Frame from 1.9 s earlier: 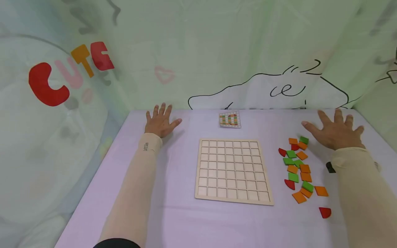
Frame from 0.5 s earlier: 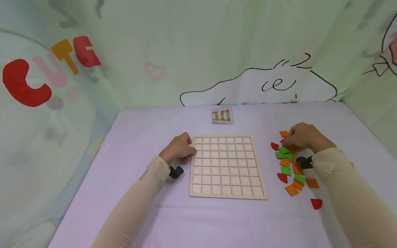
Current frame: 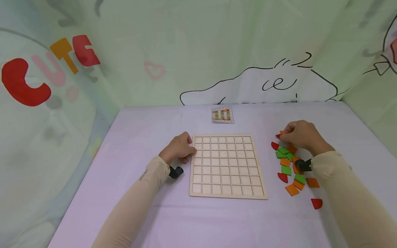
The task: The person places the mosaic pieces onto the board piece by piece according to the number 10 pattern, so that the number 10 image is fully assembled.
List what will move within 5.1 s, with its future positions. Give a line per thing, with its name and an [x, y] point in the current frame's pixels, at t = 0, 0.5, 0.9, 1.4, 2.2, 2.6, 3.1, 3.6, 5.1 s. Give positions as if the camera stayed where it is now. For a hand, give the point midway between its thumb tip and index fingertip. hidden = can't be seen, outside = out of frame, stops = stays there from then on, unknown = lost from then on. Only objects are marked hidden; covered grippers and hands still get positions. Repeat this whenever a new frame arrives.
red quarter-circle tile: [279, 136] [265, 139] [250, 143] [242, 144] stops
orange square tile: [295, 138] [295, 138] [295, 138] [295, 138] [295, 138] [295, 138] [295, 138] hidden [283, 134]
right hand: [292, 139] [278, 141] [262, 145] [255, 148] [253, 148] [252, 148] [252, 147] [276, 139] [293, 131]

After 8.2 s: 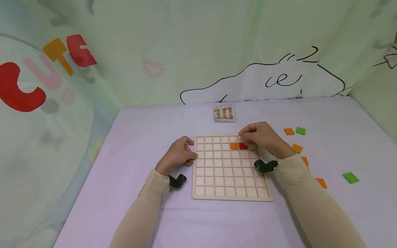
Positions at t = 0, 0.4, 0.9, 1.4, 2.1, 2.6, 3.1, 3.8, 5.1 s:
red quarter-circle tile: [280, 144] [280, 144] [278, 144] [275, 143] [262, 139] [249, 140] [238, 140] [228, 143] [226, 147]
right hand: [249, 136] [278, 136] [289, 145] [284, 145] [270, 135] [257, 135] [247, 136] [237, 139] [235, 141]

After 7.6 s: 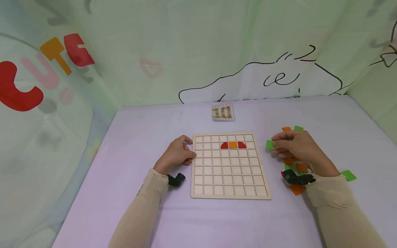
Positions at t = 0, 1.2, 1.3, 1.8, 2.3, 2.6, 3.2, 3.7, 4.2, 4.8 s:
green square tile: [270, 145] [244, 151] stops
green square tile: [284, 153] [284, 153] [284, 153] [284, 153] [284, 153] [284, 153] [277, 151] [269, 149] [250, 146] [232, 149]
right hand: [280, 141] [253, 148] [253, 148] [254, 148] [280, 144] [290, 149] [287, 153] [277, 147] [260, 143] [242, 145]

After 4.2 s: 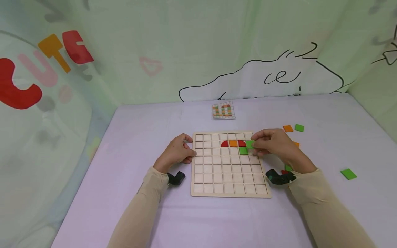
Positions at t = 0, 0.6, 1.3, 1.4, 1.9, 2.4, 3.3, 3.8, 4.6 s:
green square tile: [250, 144] [232, 147] [227, 149] stops
orange square tile: [291, 154] [291, 154] [291, 154] [291, 154] [291, 154] [289, 153] [287, 153] [279, 152] [253, 150]
right hand: [260, 141] [242, 144] [236, 147] [236, 147] [236, 148] [250, 141] [293, 154] [286, 148] [263, 147]

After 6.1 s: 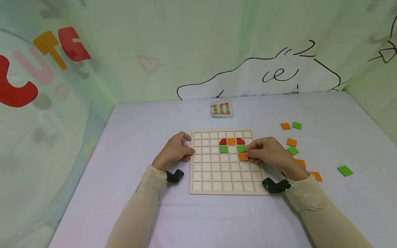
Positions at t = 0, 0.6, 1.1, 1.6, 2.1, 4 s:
orange square tile: [292, 143] [292, 143] [292, 143] [290, 142] [285, 140] [228, 153]
right hand: [253, 153] [260, 149] [297, 137] [298, 145] [291, 138] [238, 151]

